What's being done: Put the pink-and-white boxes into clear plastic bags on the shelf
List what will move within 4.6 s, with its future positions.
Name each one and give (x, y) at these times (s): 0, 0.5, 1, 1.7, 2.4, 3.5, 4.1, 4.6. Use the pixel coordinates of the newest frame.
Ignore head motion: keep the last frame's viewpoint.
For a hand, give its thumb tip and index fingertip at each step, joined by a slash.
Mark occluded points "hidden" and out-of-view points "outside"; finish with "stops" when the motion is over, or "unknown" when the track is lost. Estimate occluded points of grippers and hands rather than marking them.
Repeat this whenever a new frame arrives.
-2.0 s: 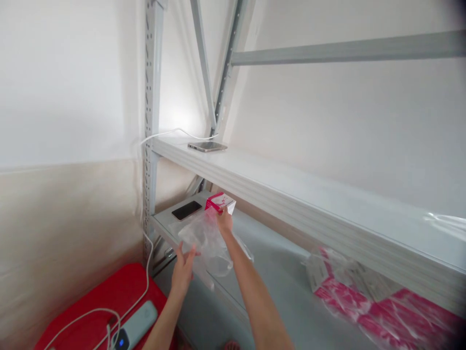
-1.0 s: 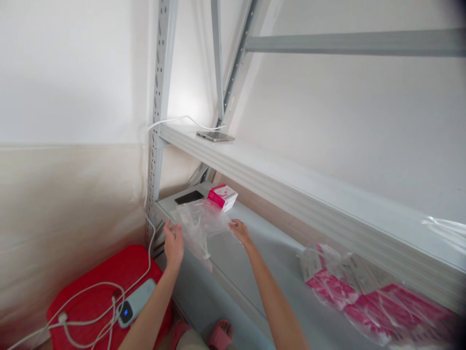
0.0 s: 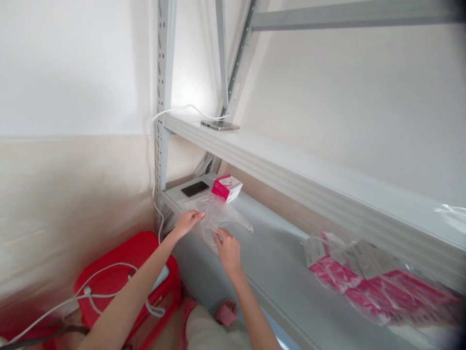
left hand: (203, 214)/(202, 220) (207, 216)/(209, 214) (210, 218)/(209, 220) (203, 222)/(201, 220) (203, 227)/(211, 226) (189, 202)/(189, 203) (181, 202)/(181, 203) (183, 202)/(183, 202)
right hand: (217, 235)/(213, 229) (220, 238)/(213, 232) (220, 238)/(216, 230) (228, 259)/(221, 251) (227, 263)/(221, 249) (225, 256)/(221, 248) (213, 254)/(214, 244) (217, 252)/(219, 240)

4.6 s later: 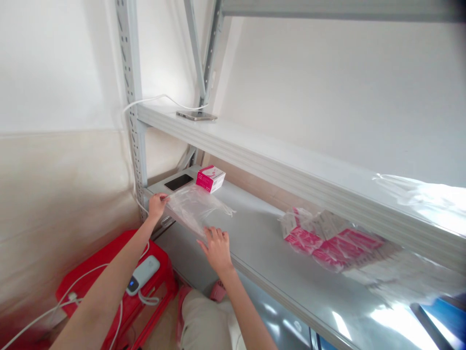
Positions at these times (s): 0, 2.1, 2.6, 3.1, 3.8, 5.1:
clear plastic bag: hidden hidden hidden (309, 256) (353, 273) (308, 266)
pink-and-white box: hidden hidden hidden (275, 244) (288, 254) (276, 246)
pink-and-white box: hidden hidden hidden (271, 257) (283, 267) (271, 260)
right hand: (204, 238)/(205, 227) (313, 221)/(313, 225) (320, 218)/(312, 211) (289, 245)/(277, 236) (334, 277)/(341, 266) (304, 271)/(294, 259)

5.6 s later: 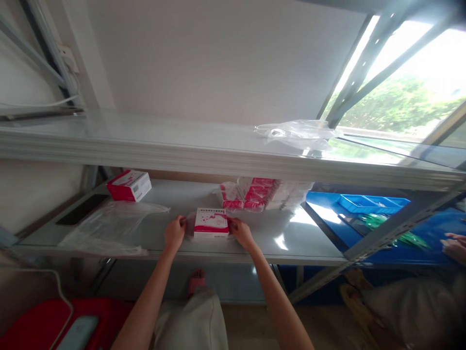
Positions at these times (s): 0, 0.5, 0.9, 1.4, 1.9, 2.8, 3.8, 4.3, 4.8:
clear plastic bag: (210, 231) (185, 215) (185, 215) (185, 215) (185, 215) (185, 215) (185, 215) (185, 215) (194, 214)
pink-and-white box: (212, 221) (206, 220) (208, 216) (202, 202) (196, 203) (121, 181) stops
pink-and-white box: (211, 234) (208, 233) (212, 228) (214, 206) (205, 226) (163, 182) (154, 190) stops
left hand: (185, 221)/(185, 219) (201, 235)/(196, 221) (199, 237)/(192, 220) (206, 232)/(193, 210) (214, 226)/(188, 203) (152, 186)/(151, 181) (124, 193)/(140, 182) (127, 193)/(140, 182) (142, 188)/(145, 179)
right hand: (231, 226)/(225, 219) (212, 240)/(207, 208) (211, 226)/(210, 207) (204, 199)/(206, 195) (205, 200)/(202, 200) (161, 187)/(167, 177) (153, 196)/(154, 191) unknown

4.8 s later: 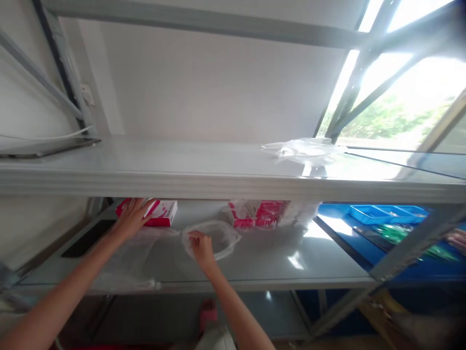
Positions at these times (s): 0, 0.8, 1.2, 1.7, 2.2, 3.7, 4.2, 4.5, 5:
clear plastic bag: (211, 239) (236, 324) (250, 317) (253, 334) (230, 306) (221, 254) (220, 261) (216, 262) (223, 274)
left hand: (153, 212)/(156, 202) (227, 288)/(208, 269) (229, 283)/(223, 267) (231, 284)/(222, 279) (189, 265)/(182, 260) (189, 256)/(184, 254) unknown
right hand: (193, 240)/(186, 236) (246, 256)/(244, 244) (245, 265)/(244, 250) (251, 270)/(247, 253) (275, 256)/(268, 251) (223, 265)/(218, 268) (222, 278)/(217, 264) (235, 278)/(231, 270) (266, 279)/(263, 277)

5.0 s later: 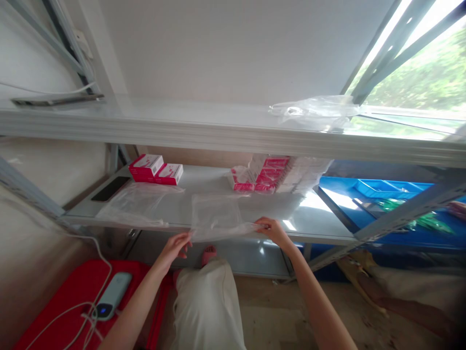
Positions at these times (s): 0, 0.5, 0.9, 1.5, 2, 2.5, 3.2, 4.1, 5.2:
clear plastic bag: (217, 218) (220, 220) (221, 224) (215, 226) (214, 231) (209, 233) (141, 205) (136, 204) (136, 203)
right hand: (256, 228)/(253, 226) (265, 234)/(265, 233) (270, 245)/(264, 236) (194, 202)/(198, 201) (197, 198)/(199, 199) (201, 196)/(201, 198) (136, 168)/(136, 168) (129, 181)/(128, 179) (237, 171)/(238, 172)

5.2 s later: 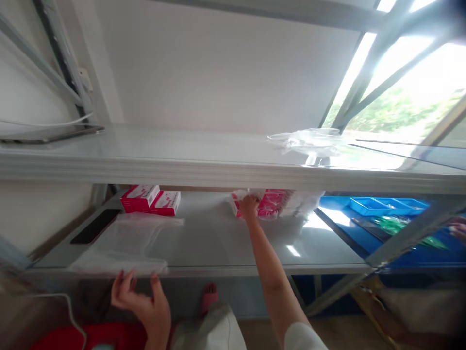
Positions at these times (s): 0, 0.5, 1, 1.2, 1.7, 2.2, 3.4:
clear plastic bag: (244, 203) (234, 214) (231, 241) (227, 235) (229, 230) (229, 247) (228, 249)
pink-and-white box: (242, 199) (235, 211) (233, 242) (231, 240) (235, 240) (231, 238) (231, 238)
pink-and-white box: (242, 212) (233, 223) (234, 256) stops
left hand: (159, 271)/(138, 269) (194, 258)/(199, 253) (233, 233)/(234, 235) (209, 222)/(208, 224) (229, 237)/(234, 230) (224, 270)/(220, 268) (209, 266)/(213, 256)
right hand: (240, 198)/(240, 198) (247, 212)/(237, 207) (241, 230)/(234, 232) (259, 228)/(255, 226) (244, 237)/(239, 232) (248, 275)/(252, 275) (258, 261)/(250, 250)

